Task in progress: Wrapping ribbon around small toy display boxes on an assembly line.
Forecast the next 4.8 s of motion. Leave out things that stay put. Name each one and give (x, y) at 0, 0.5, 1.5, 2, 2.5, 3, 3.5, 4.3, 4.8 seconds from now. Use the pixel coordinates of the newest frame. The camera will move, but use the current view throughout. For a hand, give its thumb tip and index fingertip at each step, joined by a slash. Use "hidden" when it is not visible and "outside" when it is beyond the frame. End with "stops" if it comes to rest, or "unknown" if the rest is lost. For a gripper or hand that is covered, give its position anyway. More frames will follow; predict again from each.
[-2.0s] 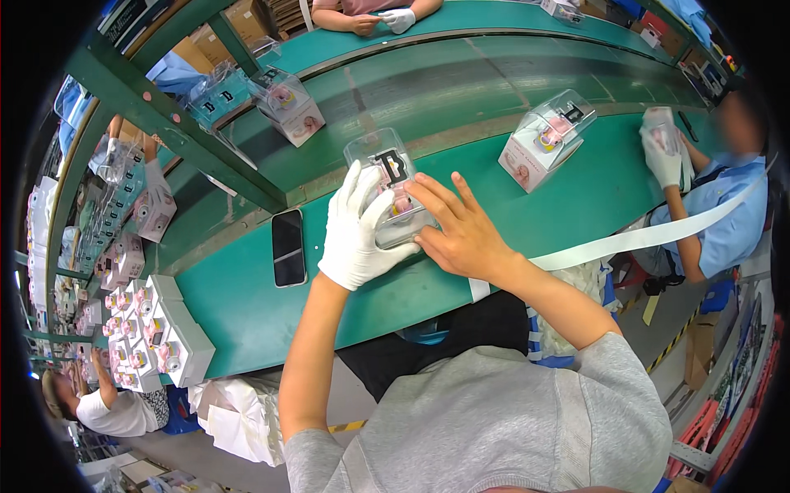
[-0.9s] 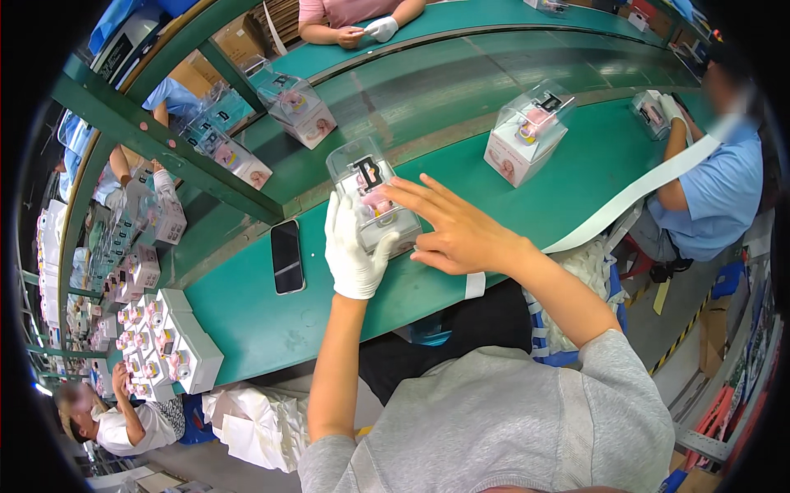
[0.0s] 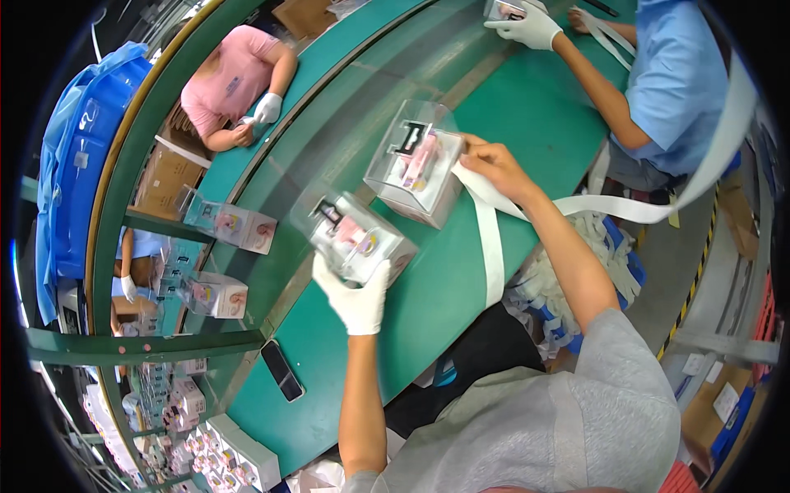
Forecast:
clear-lidded toy camera box: (354, 237) (423, 155) (410, 175) stops
clear-lidded toy camera box: (417, 164) (492, 114) (556, 45) stops
clear-lidded toy camera box: (235, 224) (235, 224) (267, 227) (309, 304) (309, 304) (309, 304) (309, 304) (300, 310) (296, 313)
long white strip: (592, 203) (619, 202) (604, 318) (522, 306) (501, 308) (529, 355) (529, 346) (501, 236) (496, 234)
left hand: (383, 263)/(321, 247) (437, 195)/(385, 170) (273, 245)/(267, 249) (366, 382)/(354, 364) (386, 408)/(377, 407) (384, 404)/(378, 403) (369, 397)/(364, 395) (336, 351)/(287, 324) (338, 338)/(290, 323)
right hand: (464, 162)/(469, 173) (529, 130)/(529, 141) (497, 267)/(499, 269) (385, 379)/(393, 375) (371, 407)/(381, 405) (370, 402)/(386, 400) (367, 396)/(372, 392) (346, 347)/(352, 339) (349, 338)/(364, 331)

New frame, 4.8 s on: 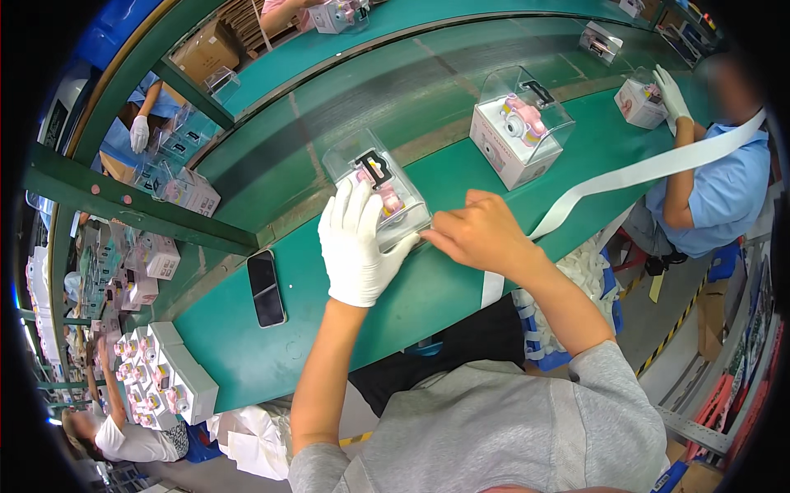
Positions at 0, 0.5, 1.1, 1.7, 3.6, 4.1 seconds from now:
clear-lidded toy camera box: (520, 127) (520, 127) (520, 127) (582, 110) (592, 118) (592, 118)
clear-lidded toy camera box: (379, 191) (383, 196) (385, 191) (534, 122) (547, 125) (547, 125)
clear-lidded toy camera box: (189, 192) (189, 192) (189, 192) (189, 192) (295, 169) (382, 215)
long white strip: (611, 181) (628, 224) (638, 213) (655, 201) (644, 225) (624, 237)
left hand: (409, 236)/(382, 192) (406, 228)/(379, 196) (403, 241)/(359, 195) (538, 167)/(500, 125) (305, 182)/(256, 180) (455, 326)/(432, 297)
right hand: (429, 236)/(450, 233) (455, 242)/(468, 241) (554, 186)/(557, 189) (591, 158)/(592, 166) (500, 236)/(504, 239) (464, 313)/(470, 312)

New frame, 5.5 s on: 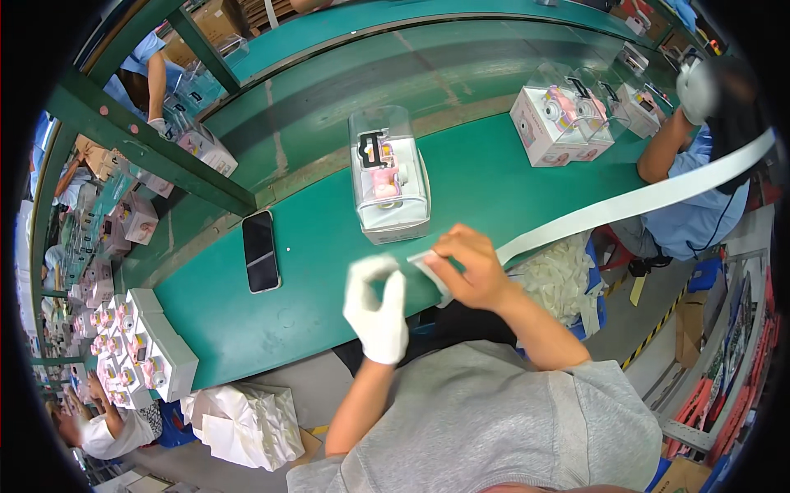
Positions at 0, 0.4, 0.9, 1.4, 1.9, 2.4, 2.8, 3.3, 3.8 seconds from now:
long white strip: (611, 210) (608, 196) (612, 215) (613, 186) (624, 226) (624, 217) (616, 214) (607, 194) (588, 199)
left hand: (401, 273)/(385, 258) (395, 238)/(381, 180) (396, 233)/(385, 189) (401, 225)/(380, 188) (393, 227)/(377, 182) (387, 228)/(370, 191) (385, 225)/(370, 189) (366, 236)/(359, 205) (386, 213)/(353, 182)
right hand: (428, 261)/(434, 258) (411, 238)/(426, 238) (416, 236)/(443, 243) (439, 245)/(456, 250) (454, 259)/(467, 264) (463, 259)/(474, 266) (461, 258)/(473, 262) (463, 257)/(471, 261) (434, 236)/(436, 242)

